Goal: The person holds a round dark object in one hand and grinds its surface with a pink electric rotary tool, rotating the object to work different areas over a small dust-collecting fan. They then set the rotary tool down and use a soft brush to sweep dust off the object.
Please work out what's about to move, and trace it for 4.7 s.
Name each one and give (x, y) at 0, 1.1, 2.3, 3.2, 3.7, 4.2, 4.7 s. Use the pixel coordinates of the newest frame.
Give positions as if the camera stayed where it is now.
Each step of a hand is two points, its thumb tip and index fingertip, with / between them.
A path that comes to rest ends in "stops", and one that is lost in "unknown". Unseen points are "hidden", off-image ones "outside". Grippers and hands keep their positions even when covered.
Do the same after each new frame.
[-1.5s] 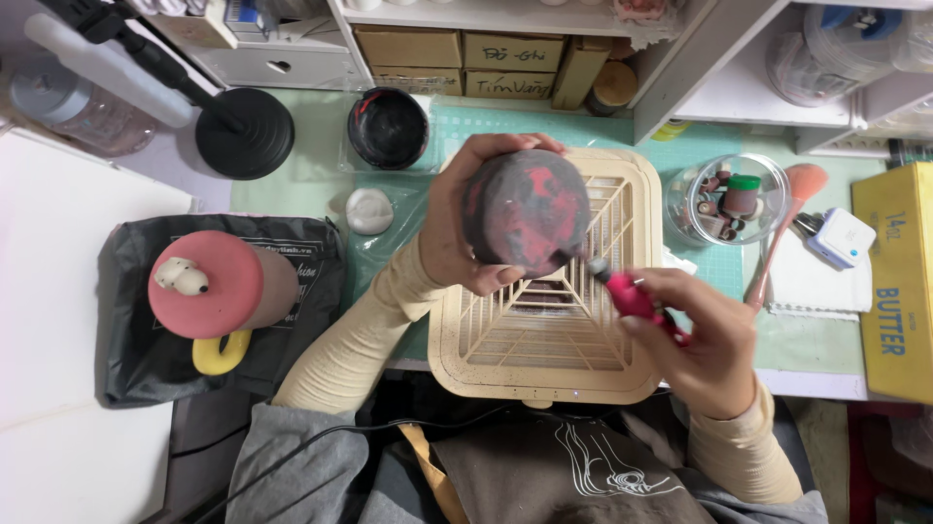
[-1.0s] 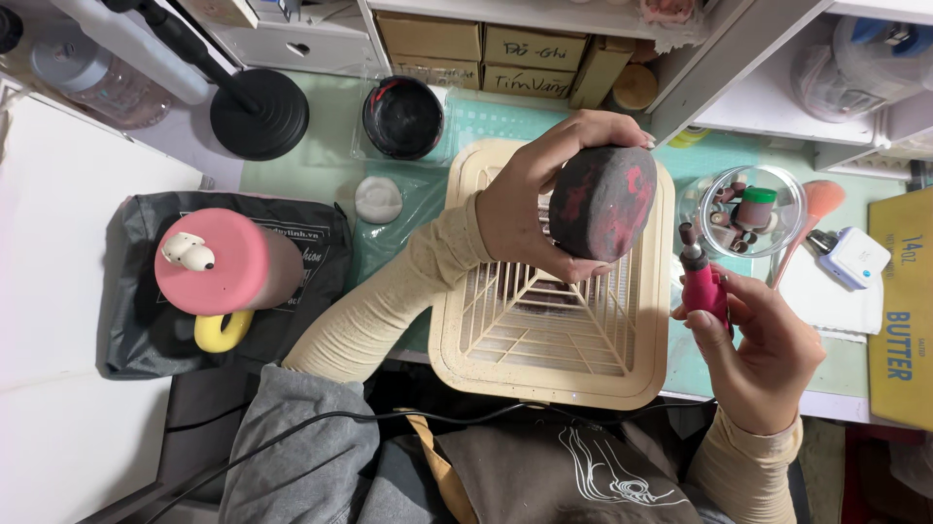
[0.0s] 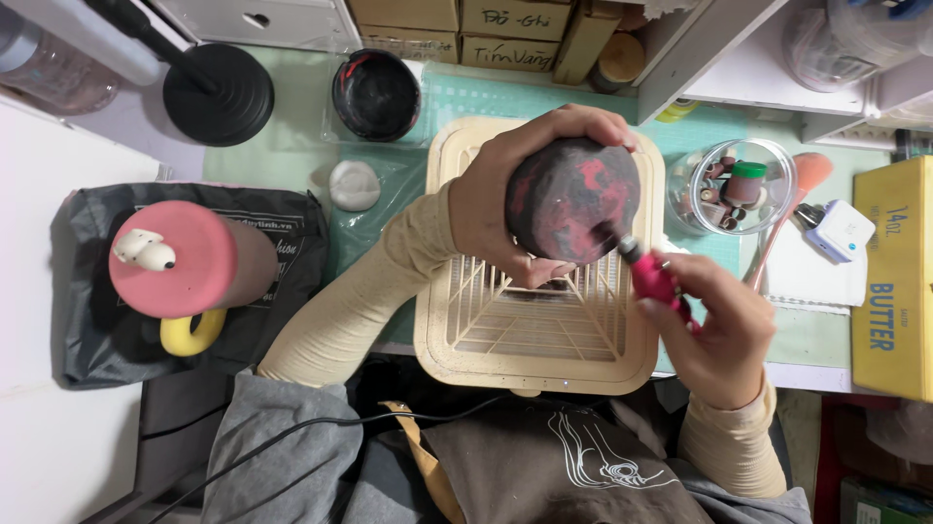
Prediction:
pink electric rotary tool: (655, 284) (636, 289) (668, 257) (667, 273) (640, 255) (673, 255) (674, 262)
left hand: (560, 269)/(601, 147) (547, 275)/(593, 154) (547, 275)/(596, 160) (570, 269)/(590, 121) (580, 267)/(590, 139) (582, 258)/(582, 129) (602, 248)/(583, 128)
right hand: (646, 298)/(664, 262) (630, 306)/(648, 268) (655, 287)/(671, 244) (666, 289)/(677, 246) (665, 245)/(619, 195) (699, 263)/(665, 205) (647, 276)/(682, 233)

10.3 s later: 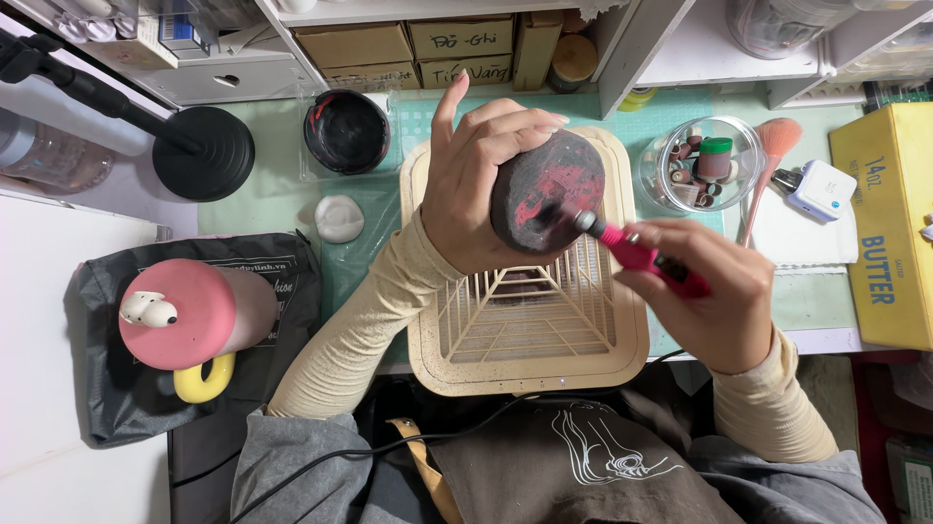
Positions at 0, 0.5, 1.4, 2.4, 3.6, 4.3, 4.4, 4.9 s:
pink electric rotary tool: (634, 249) (633, 250) (620, 260) (618, 261) (614, 259) (611, 254) (619, 247) (622, 244)
right hand: (621, 273)/(636, 227) (621, 270)/(636, 225) (613, 278)/(624, 233) (609, 274)/(626, 232) (605, 279)/(617, 233) (600, 275)/(616, 227) (602, 270)/(622, 223) (602, 263)/(624, 218)

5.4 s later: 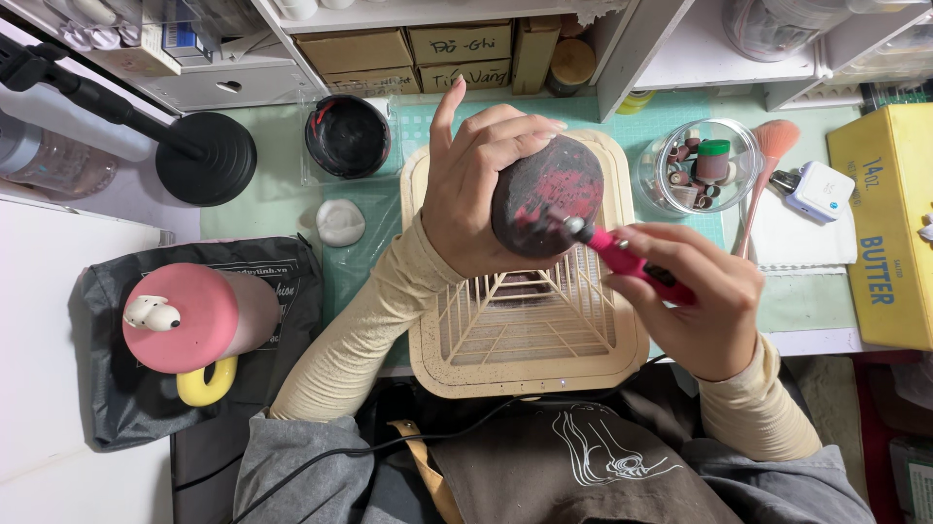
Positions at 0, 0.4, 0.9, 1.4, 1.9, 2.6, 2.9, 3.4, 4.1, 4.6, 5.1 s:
pink electric rotary tool: (624, 258) (627, 256) (625, 261) (630, 259) (629, 262) (640, 251) (637, 255) (642, 245) (620, 275) (620, 280) (641, 246)
left hand: (583, 244)/(539, 138) (584, 247)/(539, 136) (582, 250)/(535, 138) (583, 250)/(535, 137) (581, 252)/(534, 138) (585, 244)/(532, 136) (583, 238)/(531, 137) (583, 239)/(531, 136) (577, 244)/(525, 134) (577, 242)/(522, 131) (577, 241)/(517, 128)
right hand: (609, 275)/(627, 231) (610, 277)/(627, 236) (608, 284)/(627, 244) (609, 285)/(628, 245) (612, 285)/(627, 245) (623, 273)/(639, 233) (619, 277)/(638, 241) (622, 269)/(639, 230) (608, 292)/(625, 251) (612, 289)/(627, 249) (623, 269)/(645, 228)

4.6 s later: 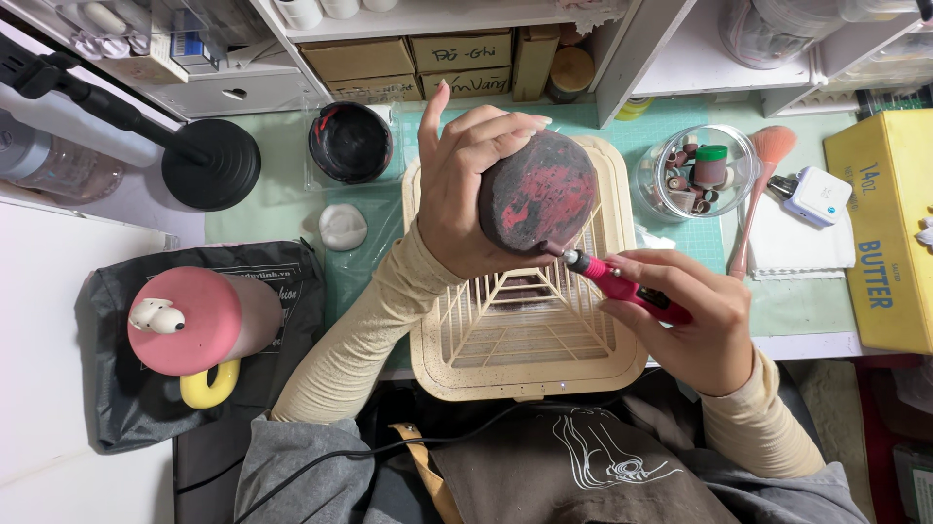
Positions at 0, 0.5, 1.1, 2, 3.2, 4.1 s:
pink electric rotary tool: (620, 284) (641, 250) (628, 262) (627, 251) (613, 255) (628, 241)
left hand: (577, 246)/(522, 137) (577, 245)/(517, 134) (572, 240)/(511, 132) (577, 236)/(526, 138) (578, 243)/(526, 141) (567, 251)/(509, 92)
right hand: (612, 293)/(627, 254) (623, 273)/(644, 232) (612, 284)/(629, 245) (611, 273)/(627, 229) (597, 277)/(613, 235) (635, 243)/(618, 203)

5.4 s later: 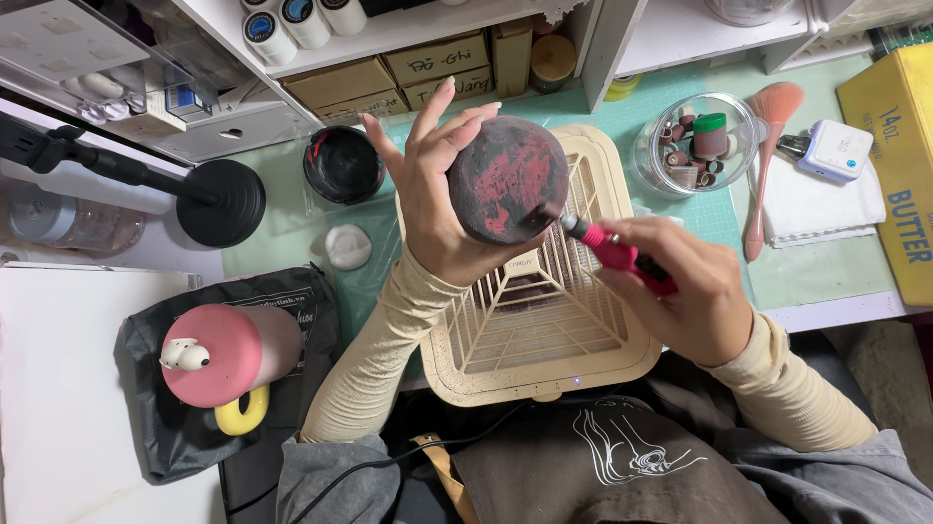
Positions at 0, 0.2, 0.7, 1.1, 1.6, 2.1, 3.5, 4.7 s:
round dark gray and red object: (509, 180) (509, 180) (509, 180) (502, 176) (500, 174) (493, 172) (483, 170) (484, 172)
pink electric rotary tool: (615, 250) (625, 243) (619, 242) (603, 259) (602, 257) (596, 255) (578, 259) (574, 263)
left hand: (559, 227)/(469, 123) (560, 223)/(470, 122) (561, 224)/(469, 123) (556, 226)/(458, 122) (557, 228)/(458, 120) (550, 226)/(446, 124) (543, 216)/(431, 125) (541, 217)/(434, 128)
right hand: (605, 276)/(612, 230) (609, 268)/(620, 227) (601, 271)/(611, 225) (595, 277)/(603, 229) (594, 276)/(600, 231) (585, 279)/(597, 234) (566, 281)/(582, 235) (567, 283)/(578, 234)

